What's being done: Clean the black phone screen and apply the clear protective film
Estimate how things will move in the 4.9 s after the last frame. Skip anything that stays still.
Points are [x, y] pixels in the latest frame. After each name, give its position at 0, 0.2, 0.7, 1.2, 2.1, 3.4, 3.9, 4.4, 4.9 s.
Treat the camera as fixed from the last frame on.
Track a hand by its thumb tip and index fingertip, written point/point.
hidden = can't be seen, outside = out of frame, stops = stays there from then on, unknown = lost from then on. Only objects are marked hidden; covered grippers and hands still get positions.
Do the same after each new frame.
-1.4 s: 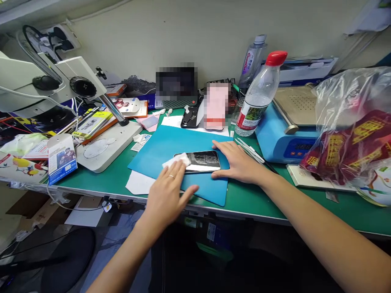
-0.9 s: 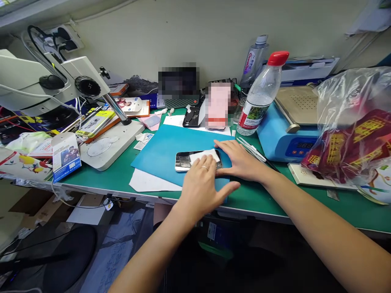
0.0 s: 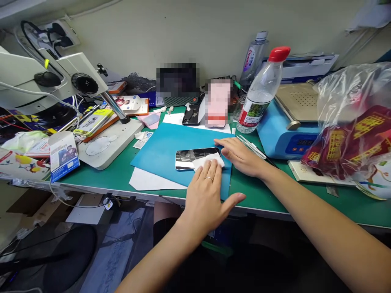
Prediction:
white cleaning wipe: [209, 161] [195, 159] [182, 158] [182, 160] [209, 155] [184, 151] [203, 159] [168, 149] [168, 149]
left hand: [242, 192]/[219, 163] [218, 181]/[204, 161] [192, 170]/[187, 157] [182, 176]/[186, 162] [208, 171]/[212, 158] [200, 173]/[191, 153] [215, 186]/[206, 159] [179, 134]/[178, 140] [176, 144]/[182, 145]
right hand: [221, 151]/[210, 142] [220, 151]/[209, 142] [220, 153]/[209, 141] [216, 156]/[209, 144] [211, 168]/[210, 149] [212, 173]/[210, 147] [212, 174]/[210, 147] [215, 168]/[213, 149] [191, 159]/[191, 149]

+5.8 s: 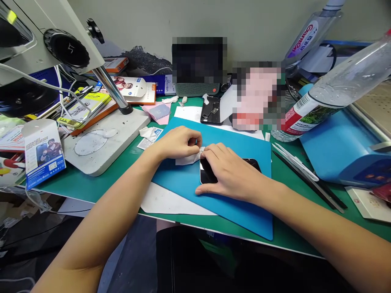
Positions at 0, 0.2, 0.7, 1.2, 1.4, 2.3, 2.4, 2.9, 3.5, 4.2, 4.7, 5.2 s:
white cleaning wipe: [188, 159] [188, 159] [188, 159] [188, 159] [188, 159] [188, 159] [188, 159] [188, 159] [188, 159] [188, 159] [194, 151] [210, 156]
clear screen protector: [229, 171] [229, 171] [229, 171] [229, 171] [229, 171] [228, 171] [228, 172] [228, 169] [260, 117] [232, 141] [233, 144] [233, 144]
left hand: [195, 149]/[199, 150] [198, 150]/[200, 151] [202, 147]/[200, 150] [195, 150]/[199, 151] [198, 151]/[200, 153] [201, 155]/[200, 155] [200, 155]/[201, 155] [202, 154]/[201, 154] [199, 143]/[199, 147] [195, 149]/[190, 152] [200, 145]/[195, 148] [207, 148]/[198, 146]
right hand: [193, 193]/[201, 165] [193, 193]/[201, 164] [194, 193]/[200, 163] [193, 193]/[201, 163] [194, 193]/[201, 163] [194, 192]/[200, 162] [194, 191]/[200, 163] [195, 189]/[201, 163] [240, 161]/[246, 96] [249, 153]/[249, 126] [247, 165]/[236, 154] [249, 165]/[237, 154]

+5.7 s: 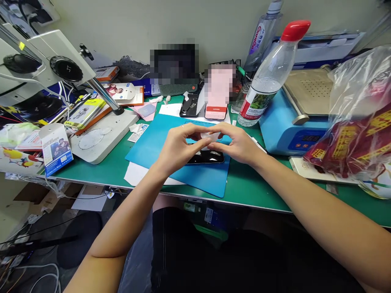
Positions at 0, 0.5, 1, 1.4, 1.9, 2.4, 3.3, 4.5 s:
white cleaning wipe: [209, 137] [194, 147] [205, 152] [199, 149] [191, 159] [189, 164] [201, 159] [207, 155]
left hand: [212, 139]/[213, 133] [186, 150]/[190, 150] [213, 170]/[210, 148] [212, 174]/[206, 152] [199, 173]/[196, 151] [189, 159]/[189, 162] [195, 145]/[195, 149] [203, 161]/[205, 154]
right hand: [207, 145]/[203, 136] [206, 151]/[201, 153] [212, 139]/[201, 141] [208, 141]/[204, 142] [206, 147]/[201, 147] [206, 146]/[201, 146] [206, 163]/[204, 151] [212, 146]/[214, 148]

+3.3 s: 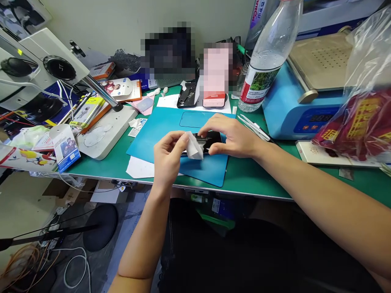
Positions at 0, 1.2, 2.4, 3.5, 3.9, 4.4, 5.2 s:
white cleaning wipe: [193, 147] [204, 145] [188, 144] [212, 143] [183, 135] [209, 147] [214, 142]
left hand: [189, 134]/[190, 139] [201, 151]/[203, 144] [215, 162]/[197, 137] [245, 167]/[219, 137] [207, 149]/[188, 129] [240, 173]/[215, 142] [254, 168]/[224, 136]
right hand: [200, 152]/[201, 140] [210, 135]/[212, 137] [212, 119]/[209, 119] [212, 116]/[210, 120] [217, 115]/[206, 114] [224, 115]/[205, 116] [230, 108]/[207, 117]

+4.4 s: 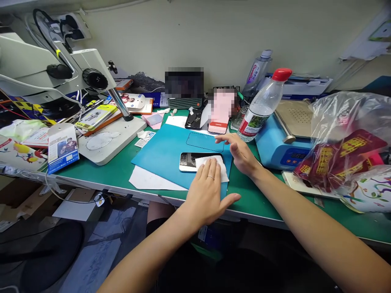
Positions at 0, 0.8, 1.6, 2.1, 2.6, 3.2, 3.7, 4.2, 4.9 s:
white cleaning wipe: [213, 167] [217, 163] [213, 159] [193, 157] [194, 160] [183, 162] [171, 161] [172, 164] [174, 165]
yellow squeeze bottle: hidden hidden hidden outside outside [250, 190] [210, 160] [211, 158] [227, 161]
left hand: [240, 193]/[217, 163] [251, 189]/[225, 159] [243, 182]/[218, 154] [212, 172]/[199, 153] [209, 177]/[202, 157] [191, 177]/[190, 158] [171, 165]/[176, 163] [169, 168]/[175, 165] [170, 170]/[176, 168]
right hand: [232, 143]/[212, 141] [237, 139]/[214, 141] [220, 144]/[215, 145] [289, 233]/[274, 229] unknown

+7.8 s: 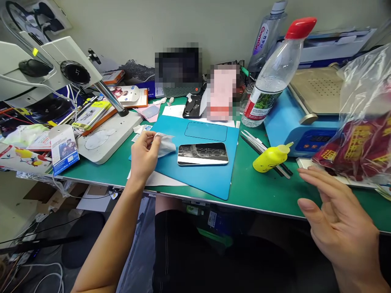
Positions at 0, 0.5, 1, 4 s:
left hand: [162, 136]/[162, 139] [169, 142]/[165, 146] [168, 141]/[165, 146] [158, 143]/[164, 147]

